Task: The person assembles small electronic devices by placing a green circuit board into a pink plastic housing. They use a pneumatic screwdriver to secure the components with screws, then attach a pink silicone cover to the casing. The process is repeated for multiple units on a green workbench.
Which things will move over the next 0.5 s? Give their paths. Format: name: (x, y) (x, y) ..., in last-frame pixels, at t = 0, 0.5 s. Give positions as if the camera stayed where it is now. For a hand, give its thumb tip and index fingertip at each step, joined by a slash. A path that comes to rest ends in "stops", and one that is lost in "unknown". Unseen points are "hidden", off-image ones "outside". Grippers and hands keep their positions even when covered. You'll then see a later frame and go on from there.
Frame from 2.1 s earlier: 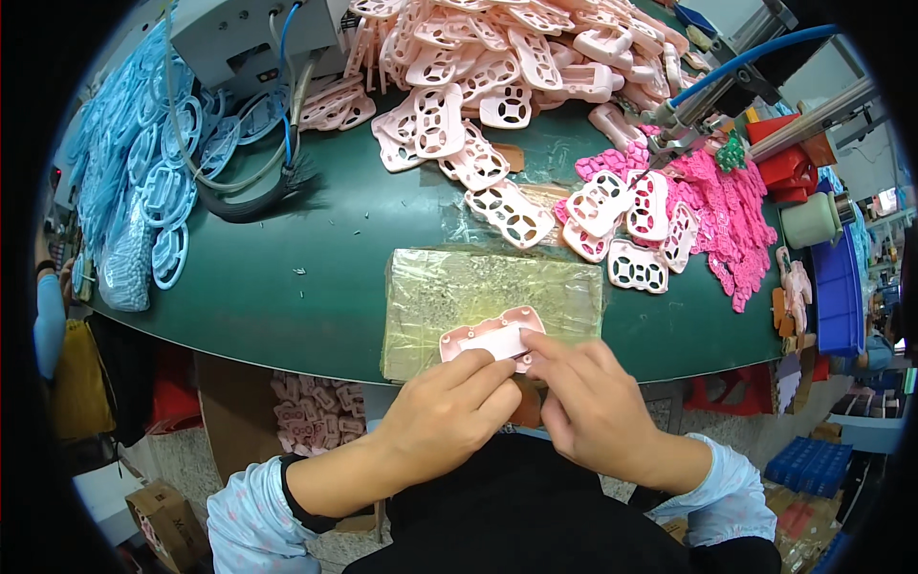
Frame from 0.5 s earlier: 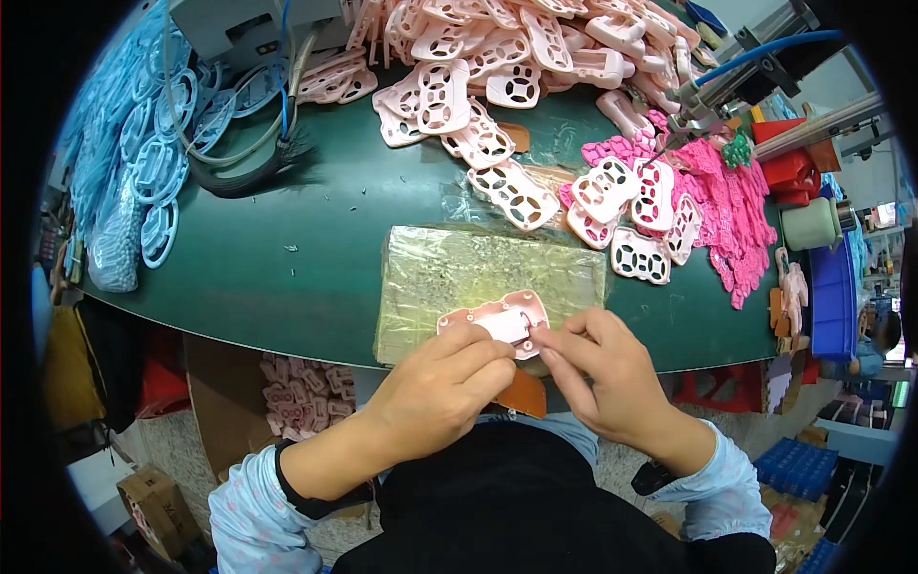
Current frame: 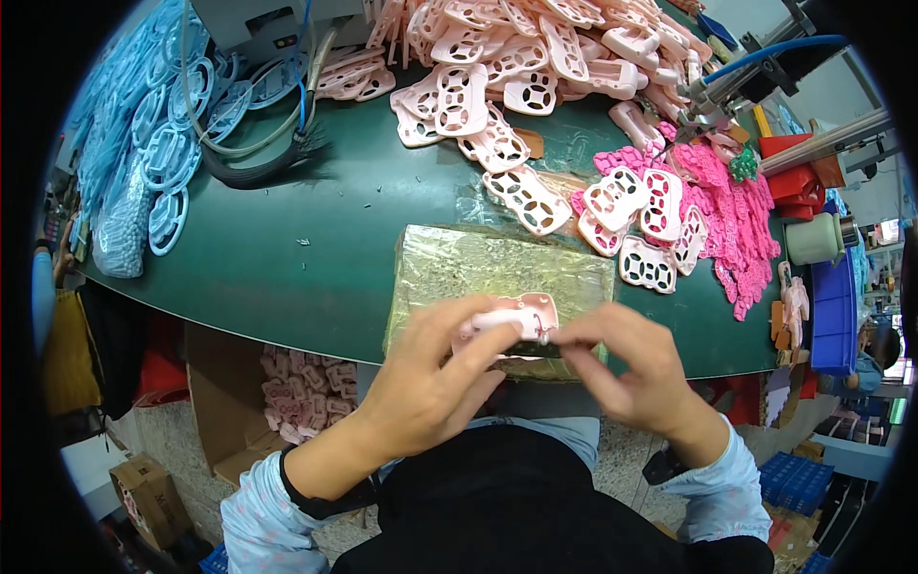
green circuit board: (516, 349) (507, 333)
right hand: (568, 355)/(559, 334) (540, 329)/(540, 309)

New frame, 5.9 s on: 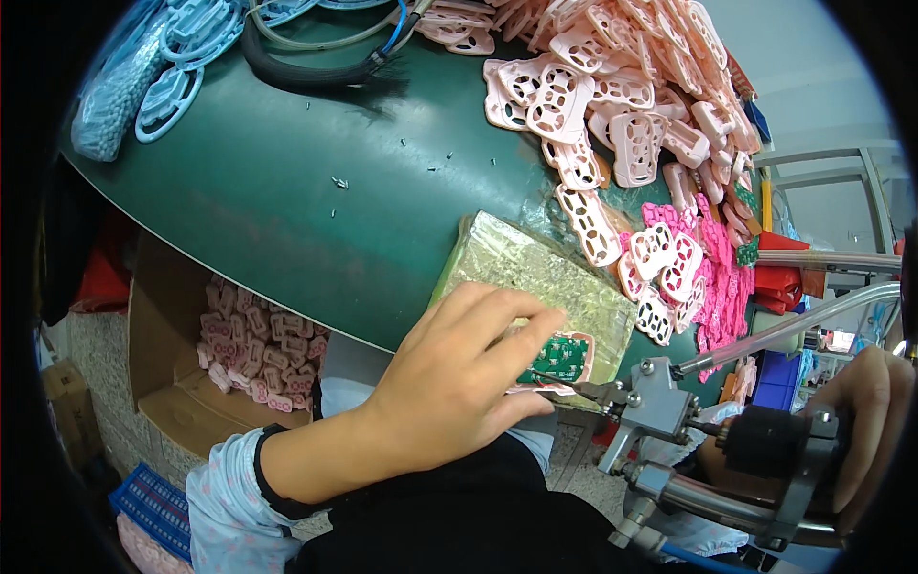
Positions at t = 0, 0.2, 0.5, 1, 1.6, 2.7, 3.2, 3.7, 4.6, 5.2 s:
green circuit board: (548, 359) (551, 355) (552, 355) (549, 356) (529, 366) stops
pneumatic screwdriver with blue hose: hidden (737, 435) (726, 433) (800, 405) (883, 256) (835, 233) stops
pale pink perforated front cover: (588, 225) (588, 225) (588, 225) (588, 225) (608, 237) (619, 334) (597, 381) (579, 376) (597, 335) (588, 352)
bright pink silicone button pad: hidden hidden hidden hidden hidden (702, 341) (616, 400) (596, 393) (574, 336) (598, 301)
left hand: (532, 387)/(551, 336) (523, 382)/(540, 322) (524, 383)/(540, 324) (527, 381)/(546, 319) (572, 242)/(626, 212) (614, 251)/(622, 288) (610, 418)/(614, 328) (585, 416)/(605, 320) (533, 410)/(555, 319) (579, 343)/(606, 280)

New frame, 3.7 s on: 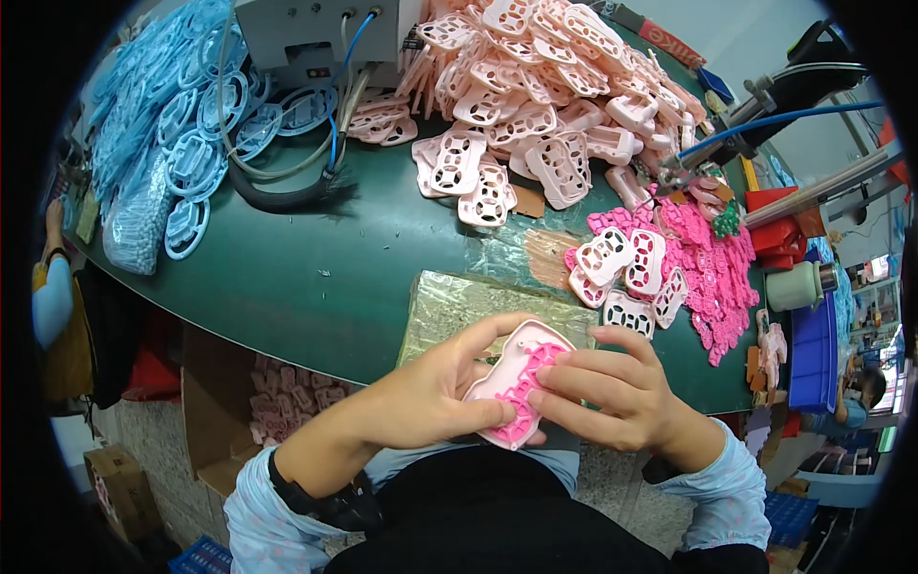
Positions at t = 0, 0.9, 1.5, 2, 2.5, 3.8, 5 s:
pale pink perforated front cover: (516, 382) (543, 345) (516, 360) (426, 302) (471, 268) (498, 313) (557, 301)
bright pink silicone button pad: (525, 392) (514, 350) (509, 315) (545, 268) (509, 294) (498, 324) (544, 299)
left hand: (518, 413)/(538, 330) (493, 418)/(495, 340) (506, 354)/(508, 297) (410, 297)/(423, 279) (471, 299)/(457, 239) (470, 323)/(476, 291) (552, 389)/(524, 306)
right hand: (555, 409)/(539, 396) (558, 392)/(546, 338) (550, 384)/(524, 343) (556, 289)/(548, 269) (522, 285)/(521, 303) (512, 329)/(512, 314) (576, 335)/(545, 280)

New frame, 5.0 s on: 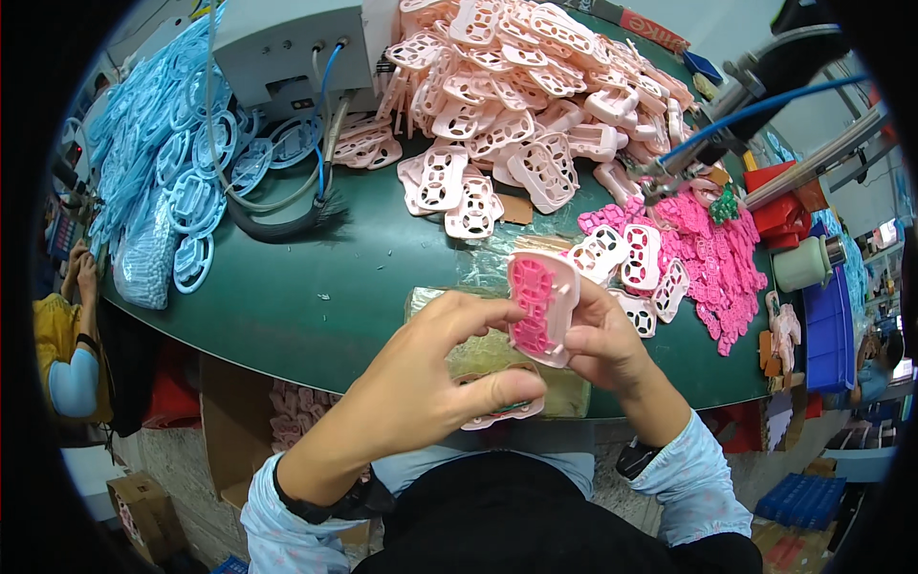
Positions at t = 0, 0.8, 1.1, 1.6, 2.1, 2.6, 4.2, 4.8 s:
pink plastic back housing: (501, 400) (450, 374) (449, 373) (477, 364) (488, 384) (492, 379) (499, 361) (513, 356)
green circuit board: (505, 406) (457, 370) (458, 373) hidden hidden hidden hidden hidden
pneumatic screwdriver with blue hose: (732, 122) (732, 122) (732, 122) (732, 122) (732, 122) (732, 122) (732, 122) (658, 358)
pale pink perforated front cover: (545, 307) (519, 347) (480, 363) (480, 356) (487, 390) (492, 389) (499, 368) (507, 364)
bright pink silicone button pad: (531, 306) (509, 346) (498, 350) (481, 356) (487, 375) (492, 394) hidden hidden
left hand: (539, 395)/(512, 314) (459, 406)/(441, 315) (467, 407)/(444, 315) (480, 380)/(461, 319) (471, 407)/(478, 363) (466, 402)/(475, 364) (477, 370)/(489, 328) (506, 387)/(510, 336)
right hand: (565, 339)/(533, 286) (538, 379)/(510, 332) (500, 410)/(482, 352) (492, 397)/(480, 359) (505, 398)/(501, 360) (520, 395)/(509, 361) (747, 206)/(761, 166) (885, 299)/(879, 171)

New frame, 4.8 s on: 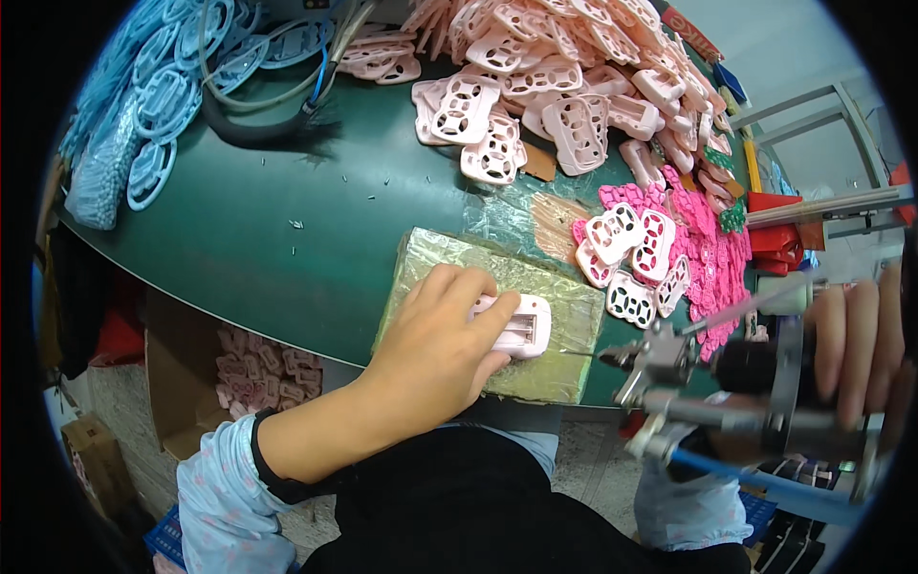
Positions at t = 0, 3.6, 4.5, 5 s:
pneumatic screwdriver with blue hose: (746, 367) (832, 200) (761, 126) (761, 126)
pink plastic back housing: (641, 165) (641, 165) (641, 165) (711, 177)
left hand: (500, 360)/(517, 302) (475, 367)/(517, 315) (270, 431)/(286, 384) (303, 430)/(322, 378)

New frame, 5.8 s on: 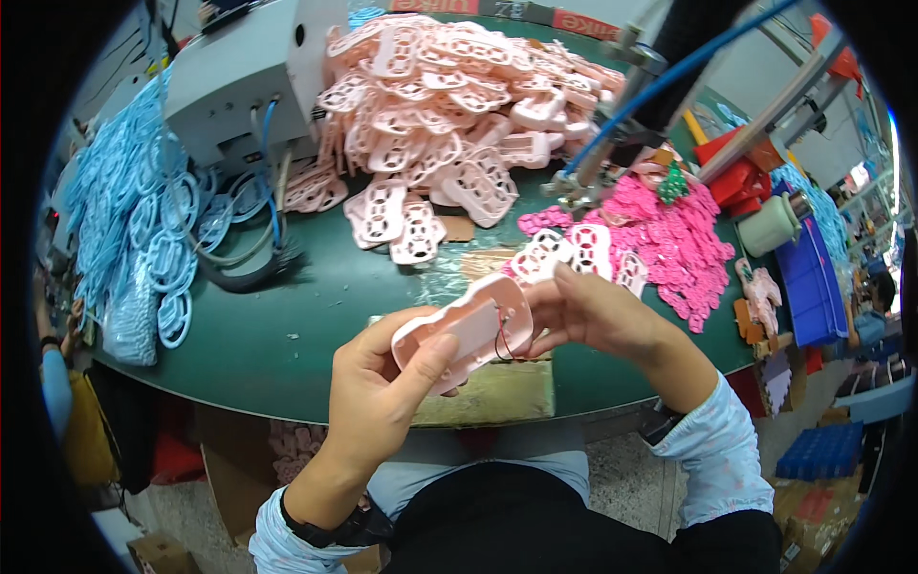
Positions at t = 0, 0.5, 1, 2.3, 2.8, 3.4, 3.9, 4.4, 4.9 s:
pink plastic back housing: (463, 333) (441, 367) (474, 386) (477, 381) (477, 380) (477, 381) stops
green circuit board: (611, 226) (565, 325) (468, 343) (506, 437) (504, 434) (503, 436) (504, 432) (484, 381) (480, 383)
left hand: (446, 341)/(449, 316) (438, 370)/(430, 334) (455, 359)/(451, 344) (469, 441)/(482, 422) (471, 435)/(481, 418) (473, 436)/(486, 416) (473, 430)/(492, 406) (467, 423)/(471, 364) (464, 424)/(474, 382)
right hand: (542, 273)/(494, 318) (575, 333)/(569, 294) (506, 345)/(511, 318) (534, 404)/(514, 376) (534, 432)/(518, 396) (544, 419)/(524, 392) (529, 458)/(517, 420) (518, 381)/(506, 361) (505, 385)/(505, 365)

